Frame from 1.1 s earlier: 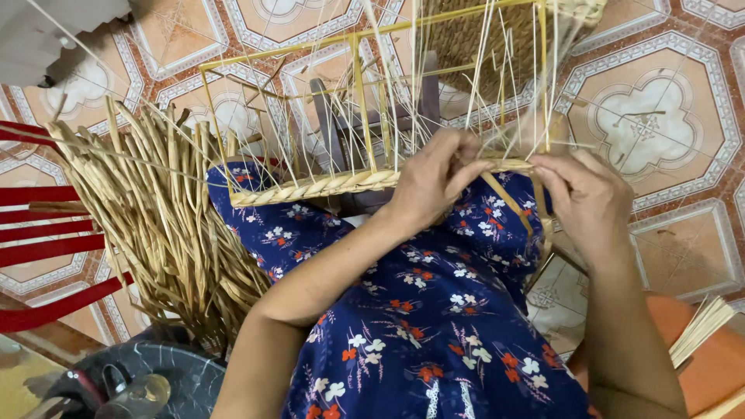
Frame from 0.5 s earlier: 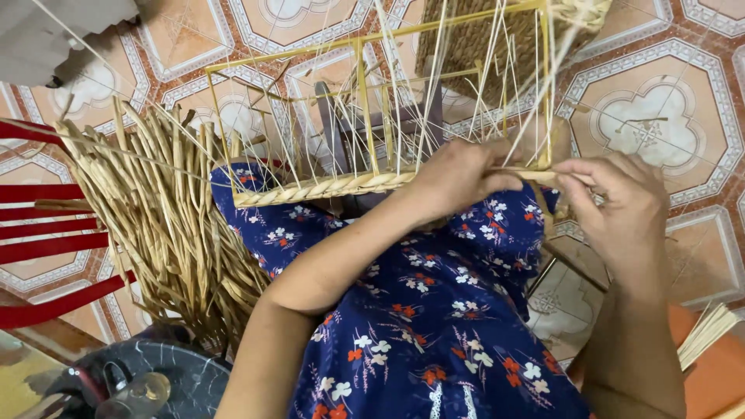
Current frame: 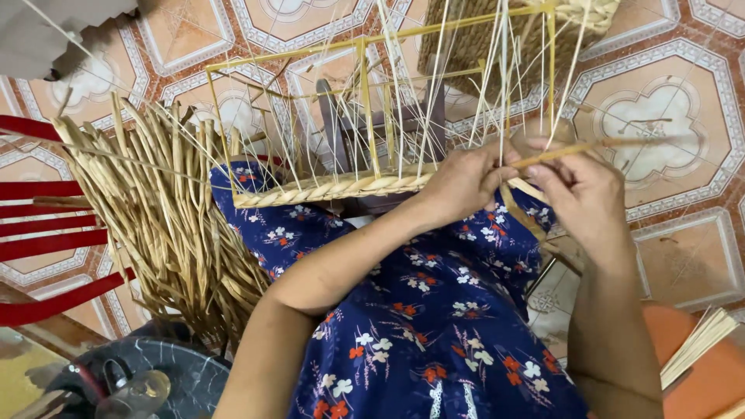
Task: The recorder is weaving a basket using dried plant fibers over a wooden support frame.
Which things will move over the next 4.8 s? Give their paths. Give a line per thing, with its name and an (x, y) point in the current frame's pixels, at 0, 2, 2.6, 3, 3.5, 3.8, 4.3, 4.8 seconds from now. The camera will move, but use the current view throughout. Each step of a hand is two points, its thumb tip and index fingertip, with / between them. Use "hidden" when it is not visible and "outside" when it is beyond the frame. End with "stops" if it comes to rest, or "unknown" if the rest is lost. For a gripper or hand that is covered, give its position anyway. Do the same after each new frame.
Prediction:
long dried fiber strand: hidden (188, 198) (89, 199) (243, 204) (477, 188) (629, 229) (602, 176) (672, 211)
left hand: (518, 173)/(514, 165) (215, 196)/(201, 201) (94, 229)/(105, 227) (342, 296)/(347, 287) (387, 269)/(384, 262) (424, 231)/(431, 219) (515, 178)/(516, 157) (512, 177)/(510, 170)

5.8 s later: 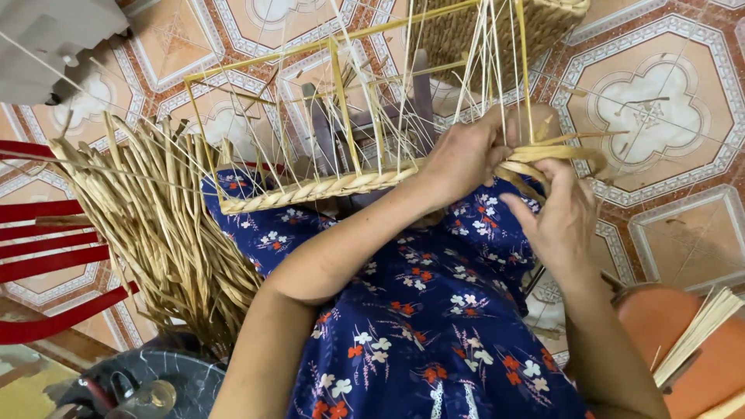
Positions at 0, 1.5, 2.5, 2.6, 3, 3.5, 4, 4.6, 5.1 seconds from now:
long dried fiber strand: (576, 154) (532, 78) (547, 101) (587, 106) (609, 154) (631, 177) (542, 167) (538, 149) (542, 153)
left hand: (506, 151)/(503, 127) (527, 149)/(518, 143) (503, 180)/(523, 157) (478, 172)/(491, 152) (477, 182)/(500, 152) (511, 172)/(539, 143) (529, 160)/(541, 134) (537, 137)/(537, 127) (509, 190)/(523, 172)
right hand: (505, 201)/(542, 166) (539, 139)/(533, 108) (559, 152)/(552, 142) (599, 132)/(590, 134) (611, 160)/(596, 160) (700, 169)/(677, 156) (545, 179)/(557, 155) (548, 144)/(542, 142) (557, 145)/(551, 138)

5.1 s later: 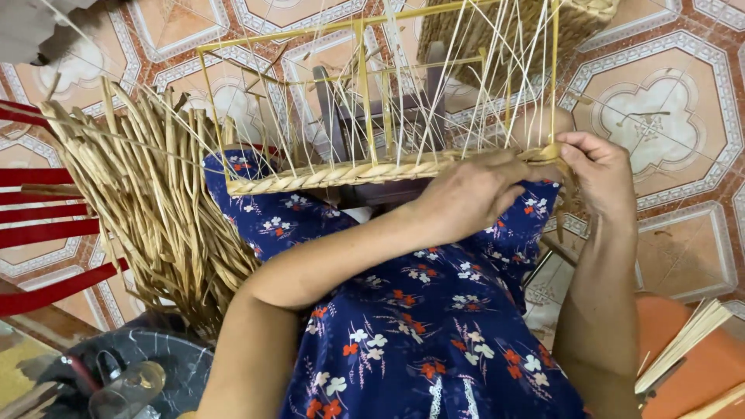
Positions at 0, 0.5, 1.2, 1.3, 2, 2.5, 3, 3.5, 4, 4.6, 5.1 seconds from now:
partly woven basket with yellow frame: (382, 111) (374, 108) (395, 74) (397, 71) (438, 13) (406, 101) (313, 162) (292, 168) (300, 140) (273, 161) (281, 180)
long dried fiber strand: (553, 155) (576, 149) (582, 24) (582, 24) (582, 24) (582, 24) (464, 185) (457, 175) (430, 193) (368, 33) (384, 117)
left hand: (518, 191)/(534, 174) (564, 142)/(554, 124) outside unknown
right hand: (562, 147)/(556, 140) (584, 159)/(584, 152) (579, 159)/(576, 149) (578, 158)/(574, 147) outside (591, 129)/(554, 124) (591, 170)/(600, 156) (412, 219)/(392, 187) (278, 202)/(272, 194) (256, 229)/(198, 200) (161, 202)/(134, 125)

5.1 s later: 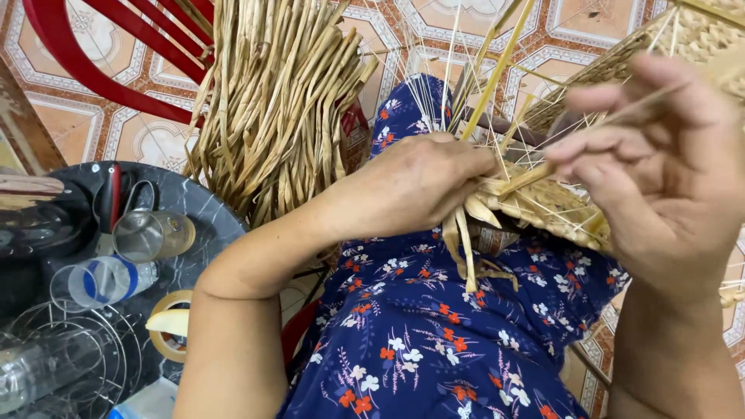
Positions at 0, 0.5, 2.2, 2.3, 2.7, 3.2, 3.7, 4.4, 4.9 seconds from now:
partly woven basket with yellow frame: (576, 180) (585, 158) (595, 186) (601, 188) (612, 174) (615, 165) (622, 166) (616, 175) (612, 175)
long dried fiber strand: (547, 170) (664, 213) (618, 171) (621, 181) (606, 233) (603, 231) (582, 246) (573, 141) (659, 129)
left hand: (481, 186)/(487, 170) (483, 176)/(496, 172) (493, 177)/(484, 172) (494, 173)/(488, 169) (496, 187)/(497, 173) (503, 184)/(503, 172) (506, 202)/(507, 187) (506, 183)/(502, 183) (517, 191)/(511, 176)
right hand: (599, 147)/(625, 73) (520, 217)/(517, 191) unknown

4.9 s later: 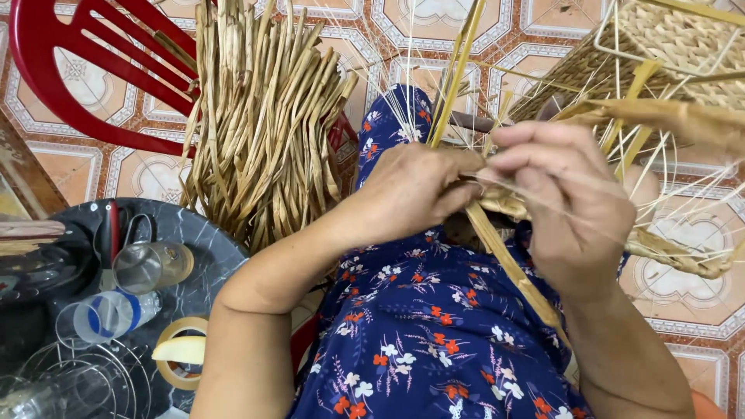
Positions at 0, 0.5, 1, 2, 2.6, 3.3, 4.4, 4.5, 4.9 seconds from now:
long dried fiber strand: (629, 112) (559, 220) (571, 245) (515, 218) (592, 257) (596, 268) (603, 243) (604, 242) (608, 237)
left hand: (484, 188)/(478, 174) (479, 169)/(481, 183) (484, 187)/(481, 182) (489, 216)/(493, 197) (479, 213)/(476, 199) (479, 214)/(481, 199) (496, 201)/(490, 192) (495, 201)/(488, 191) (461, 189)/(463, 165)
right hand: (522, 166)/(502, 155) (498, 225)/(505, 216) (524, 267)/(511, 230) (528, 228)/(528, 209) (506, 224)/(499, 199) (479, 199)/(469, 160) (528, 255)/(542, 253) (526, 229)/(537, 229) (524, 221)/(523, 208)

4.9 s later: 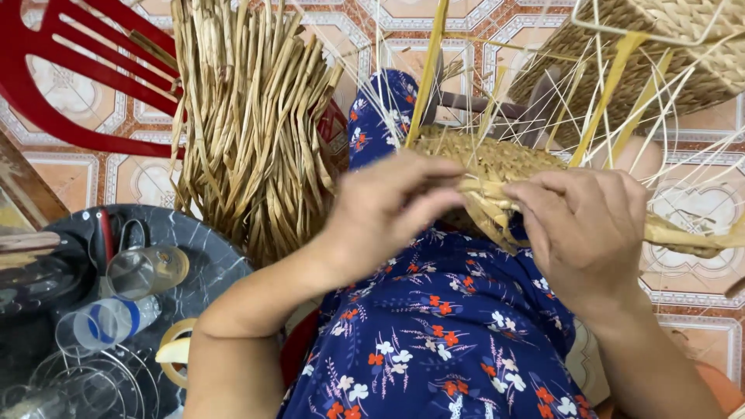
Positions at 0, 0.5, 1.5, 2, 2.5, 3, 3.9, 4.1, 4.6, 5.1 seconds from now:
long dried fiber strand: (605, 215) (600, 202) (622, 223) (626, 217) (608, 231) (608, 212) (525, 132) (563, 202) (559, 230) (590, 198)
left hand: (445, 178)/(444, 153) (484, 184)/(484, 123) (503, 201)/(498, 188) (505, 200)/(499, 180) (506, 199)/(496, 182) (498, 197)/(491, 181) (526, 204)/(519, 194) (523, 196)/(516, 195) (511, 185)/(507, 181) (523, 212)/(519, 197)
right hand: (517, 205)/(514, 191) (480, 260)/(510, 230) (558, 215)/(583, 203) (541, 218)/(573, 205) (523, 190)/(538, 173) (538, 195)/(536, 164) (530, 194)/(553, 160) (551, 217)/(565, 194) (573, 292)/(578, 254) (604, 213)/(605, 187)

